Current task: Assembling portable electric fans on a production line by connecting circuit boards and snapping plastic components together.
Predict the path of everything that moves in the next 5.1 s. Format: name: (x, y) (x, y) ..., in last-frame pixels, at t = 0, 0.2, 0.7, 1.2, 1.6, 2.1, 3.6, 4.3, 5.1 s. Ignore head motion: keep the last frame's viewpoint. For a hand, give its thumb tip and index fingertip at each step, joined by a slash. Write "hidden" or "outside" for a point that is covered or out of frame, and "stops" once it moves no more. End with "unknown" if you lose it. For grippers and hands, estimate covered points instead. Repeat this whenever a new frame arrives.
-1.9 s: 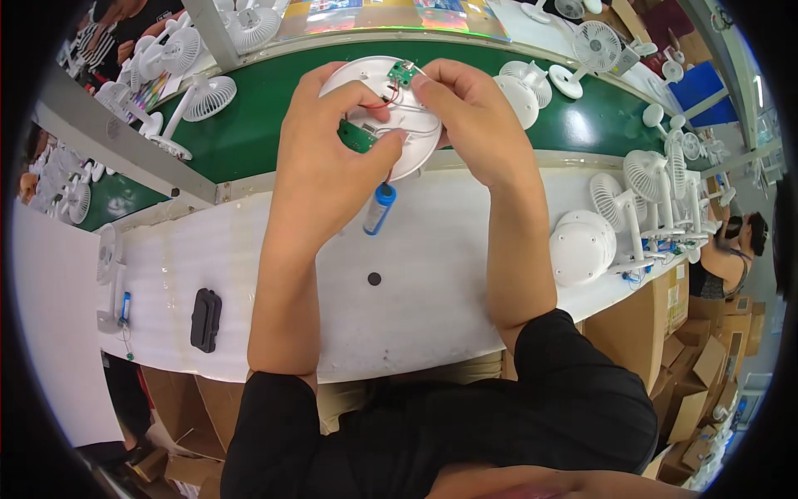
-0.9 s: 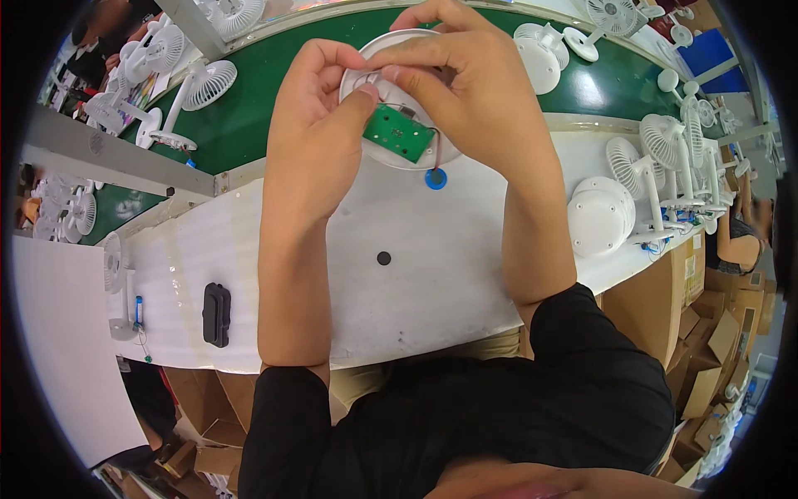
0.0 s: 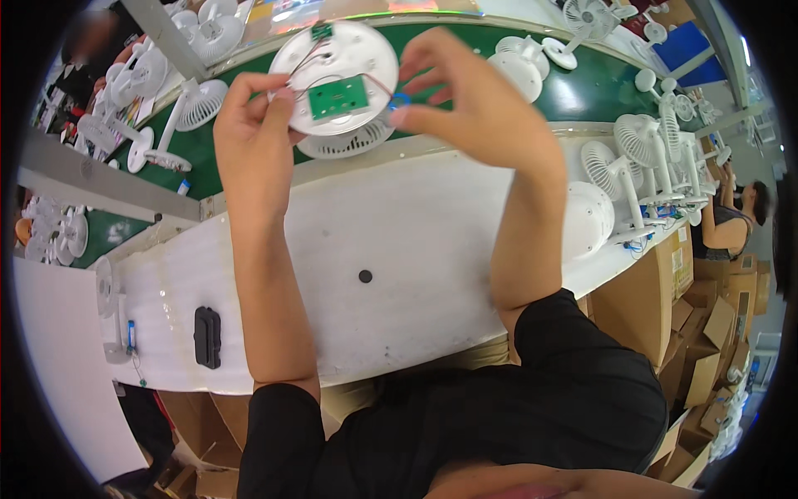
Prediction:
white portable fan: (337, 82) (311, 99) (367, 114) (356, 97) (263, 116) (250, 89) (468, 146) (347, 92) (342, 114)
round white base cover: (582, 222) (582, 222) (582, 222) (582, 222) (582, 222) (506, 206) (577, 204) (326, 144) (333, 172)
blue cylindrical battery: (399, 102) (368, 151) (374, 94) (353, 85) (249, 102) (240, 70) hidden hidden hidden
left hand: (285, 94)/(289, 79) (268, 112)/(272, 97) (314, 130)/(319, 117) (314, 105)/(313, 101) (226, 130)/(217, 115) (201, 92)/(198, 71) (444, 156)/(422, 111) (331, 181)/(282, 96) (256, 143)/(287, 118)
right hand: (408, 112)/(413, 66) (379, 131)/(368, 74) (392, 93)/(394, 74) (390, 66)/(400, 52) (279, 82)/(292, 74) (530, 160)/(539, 150) (489, 120)/(483, 83) (365, 175)/(379, 53) (337, 200)/(345, 102)

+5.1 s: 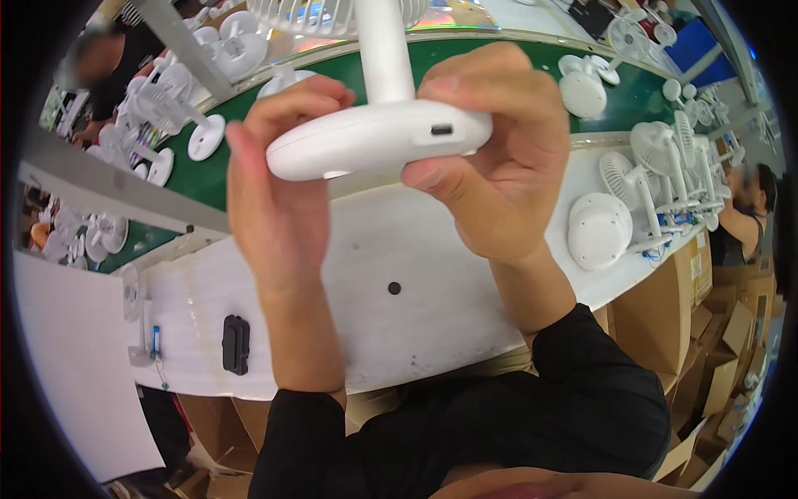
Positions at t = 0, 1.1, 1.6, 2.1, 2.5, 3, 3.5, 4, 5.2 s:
white portable fan: (380, 110) (339, 156) (355, 140) (355, 141) (369, 193) (382, 171) (327, 76) (323, 25) (218, 58)
white portable fan: (284, 84) (284, 84) (284, 84) (284, 84) (284, 84) (284, 84) (284, 84) (284, 84) (67, 157)
round white base cover: (378, 157) (278, 232) (277, 232) (283, 262) (310, 265) (320, 246) hidden hidden hidden
left hand: (295, 134)/(325, 112) (116, 186)/(213, 148) (125, 247)/(265, 177) (118, 277)/(281, 232) (189, 259)/(308, 227) (191, 208)/(303, 185) (157, 136)/(173, 116) (123, 105)/(121, 112) (74, 153)/(80, 148)
right hand: (372, 194)/(385, 97) (318, 235)/(279, 120) (320, 252)/(264, 138) (326, 281)/(263, 122) (351, 322)/(287, 124) (360, 321)/(296, 98) (258, 135)/(247, 89) (284, 56)/(285, 50) (135, 113)/(141, 110)

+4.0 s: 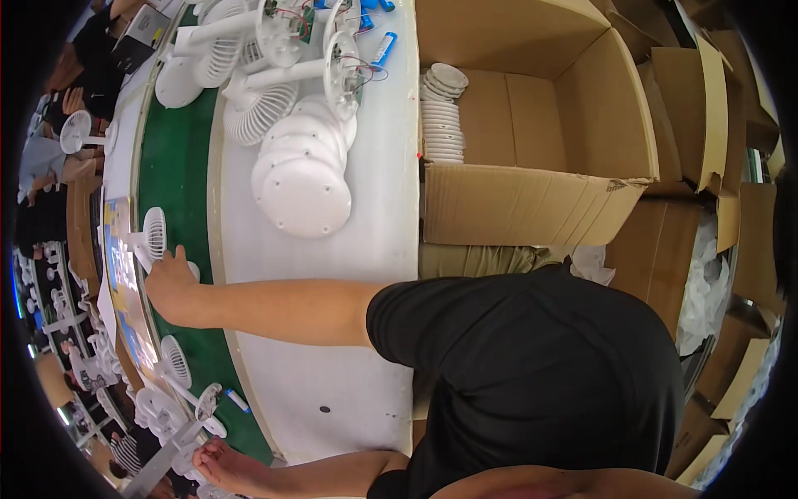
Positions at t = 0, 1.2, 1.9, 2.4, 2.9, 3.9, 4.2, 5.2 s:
white portable fan: (155, 245) (159, 204) stops
white portable fan: (187, 380) (215, 453) (222, 480) (223, 468) (227, 469) (221, 461) (220, 458) (212, 470)
blue cylindrical battery: (237, 400) (237, 400) (268, 387) (274, 376) (291, 386) (279, 377) (281, 377) (211, 348)
left hand: (196, 445)/(202, 447) (230, 498)/(226, 491) (220, 465)/(204, 461) (216, 456)/(211, 454) (216, 455)/(208, 452) (214, 444)/(204, 447) (213, 445)/(203, 446) (213, 458)/(195, 457)
right hand: (175, 281)/(170, 278) (203, 432)/(201, 425) (221, 452)/(214, 456) (222, 443)/(219, 449) (212, 446)/(209, 448) (194, 435)/(194, 441) (200, 430)/(199, 435) (213, 417)/(197, 414)

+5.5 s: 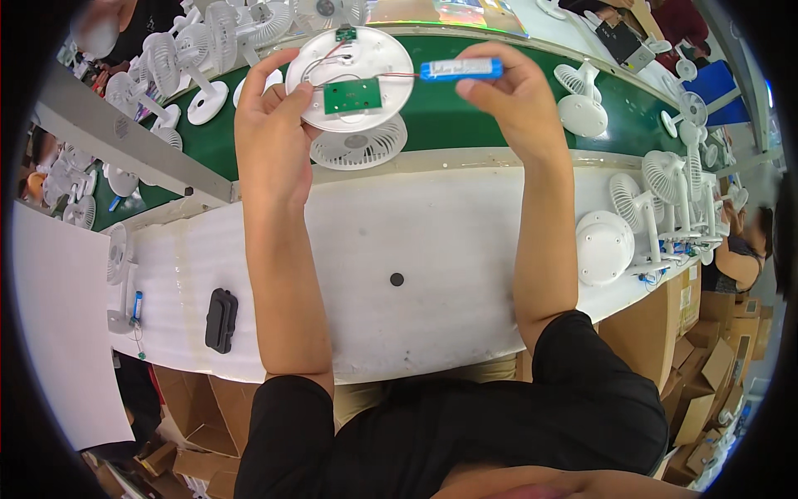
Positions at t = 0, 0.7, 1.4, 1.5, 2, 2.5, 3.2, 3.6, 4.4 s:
white portable fan: (352, 87) (394, 98) (404, 90) (414, 88) (480, 98) (462, 120) (425, 107) (452, 111) (551, 100)
round white base cover: (602, 249) (602, 249) (602, 249) (602, 249) (616, 248) (586, 202) (513, 97) (466, 107) (558, 149)
blue cylindrical battery: (460, 70) (396, 81) (393, 80) (405, 75) (481, 89) (468, 111) (425, 108) hidden hidden
left hand: (308, 90)/(299, 52) (354, 95)/(349, 49) (356, 79)/(352, 46) (367, 80)/(363, 47) (438, 104)/(428, 56) (423, 129)/(412, 82) (400, 117)/(393, 71) (427, 111)/(416, 71) (539, 205)/(472, 79)
right hand: (446, 93)/(443, 65) (429, 77)/(433, 67) (426, 76)/(431, 65) (474, 64)/(476, 39) (605, 272)/(629, 262) (581, 220)/(595, 196) (533, 85)/(528, 42) (488, 87)/(484, 54) (552, 200)/(613, 96)

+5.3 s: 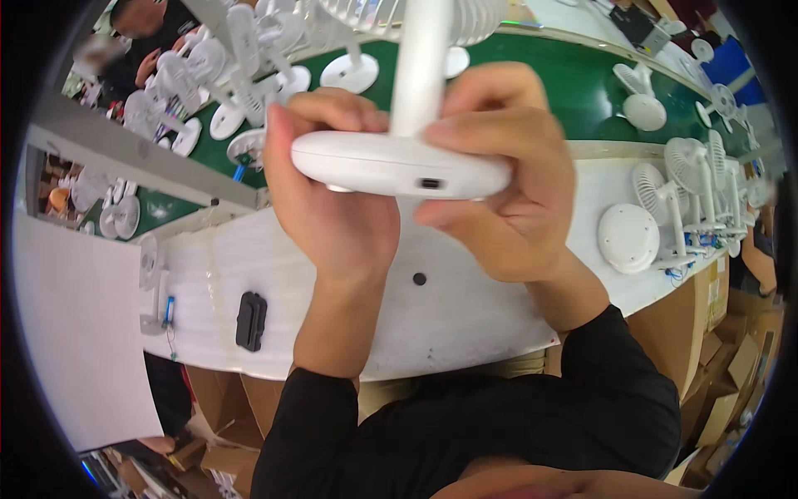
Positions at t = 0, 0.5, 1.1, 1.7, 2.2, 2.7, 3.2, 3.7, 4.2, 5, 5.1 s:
white portable fan: (411, 119) (358, 202) (365, 210) (373, 204) (389, 206) (396, 206) (400, 194) (411, 214) (356, 239) (551, 74) (548, 70)
round white base cover: (399, 178) (313, 234) (315, 250) (315, 258) (319, 279) (326, 281) (329, 281) (320, 285) (318, 259) hidden hidden
left hand: (269, 106)/(355, 109) (185, 220)/(270, 182) (185, 300)/(299, 240) (168, 299)/(305, 239) (201, 386)/(334, 290) (182, 309)/(325, 252) (168, 305)/(308, 260) (149, 299)/(283, 206) (193, 224)/(313, 167) (157, 150)/(166, 136) (215, 130)/(227, 118)
right hand: (408, 222)/(410, 126) (346, 242)/(308, 150) (352, 267)/(303, 163) (350, 276)/(308, 155) (348, 311)/(306, 156) (347, 303)/(311, 148) (353, 339)/(300, 124) (353, 317)/(295, 100) (352, 320)/(279, 126) (540, 82)/(553, 55) (550, 80)/(565, 52)

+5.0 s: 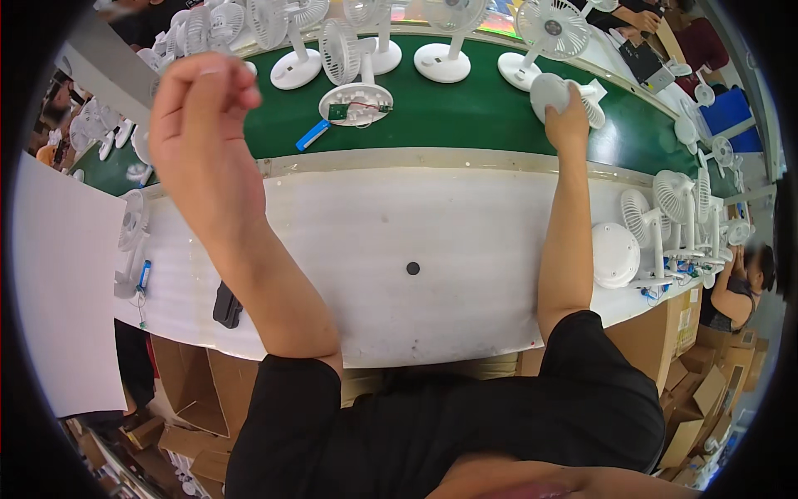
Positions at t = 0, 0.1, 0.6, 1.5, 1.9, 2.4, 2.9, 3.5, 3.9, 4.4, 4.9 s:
white portable fan: (564, 99) (564, 95) (587, 106) stops
white portable fan: (354, 90) (354, 90) (345, 100) (465, 116) (465, 121) (447, 88) (400, 65) (439, 74) (437, 78) (449, 86) (429, 94)
round white base cover: (612, 256) (612, 256) (612, 256) (612, 256) (612, 256) (612, 256) (612, 256) (612, 256) (612, 256) (612, 256) (584, 240)
blue cylindrical battery: (312, 135) (312, 135) (308, 135) (466, 181) (472, 177) (482, 140) (470, 107) (452, 61) (436, 72) (440, 70) (425, 81)
left hand: (213, 69)/(227, 58) (266, 74)/(281, 66) (315, 84)/(319, 67) (419, 100)/(418, 93) (412, 111)/(420, 91) (396, 92)/(388, 54) (367, 83)/(337, 48) (401, 87)/(387, 44) (400, 85)/(386, 48) (384, 71)/(376, 41) (367, 75)/(362, 47)
right hand: (547, 105)/(563, 83) (557, 104)/(575, 82) (395, 101)/(386, 92) (460, 99)/(453, 90) (441, 95)/(438, 90) (491, 67)/(487, 60) (452, 65)/(445, 62) (466, 72)/(459, 54) (457, 74)/(453, 65) (565, 97)/(557, 88) (571, 243)/(590, 215)

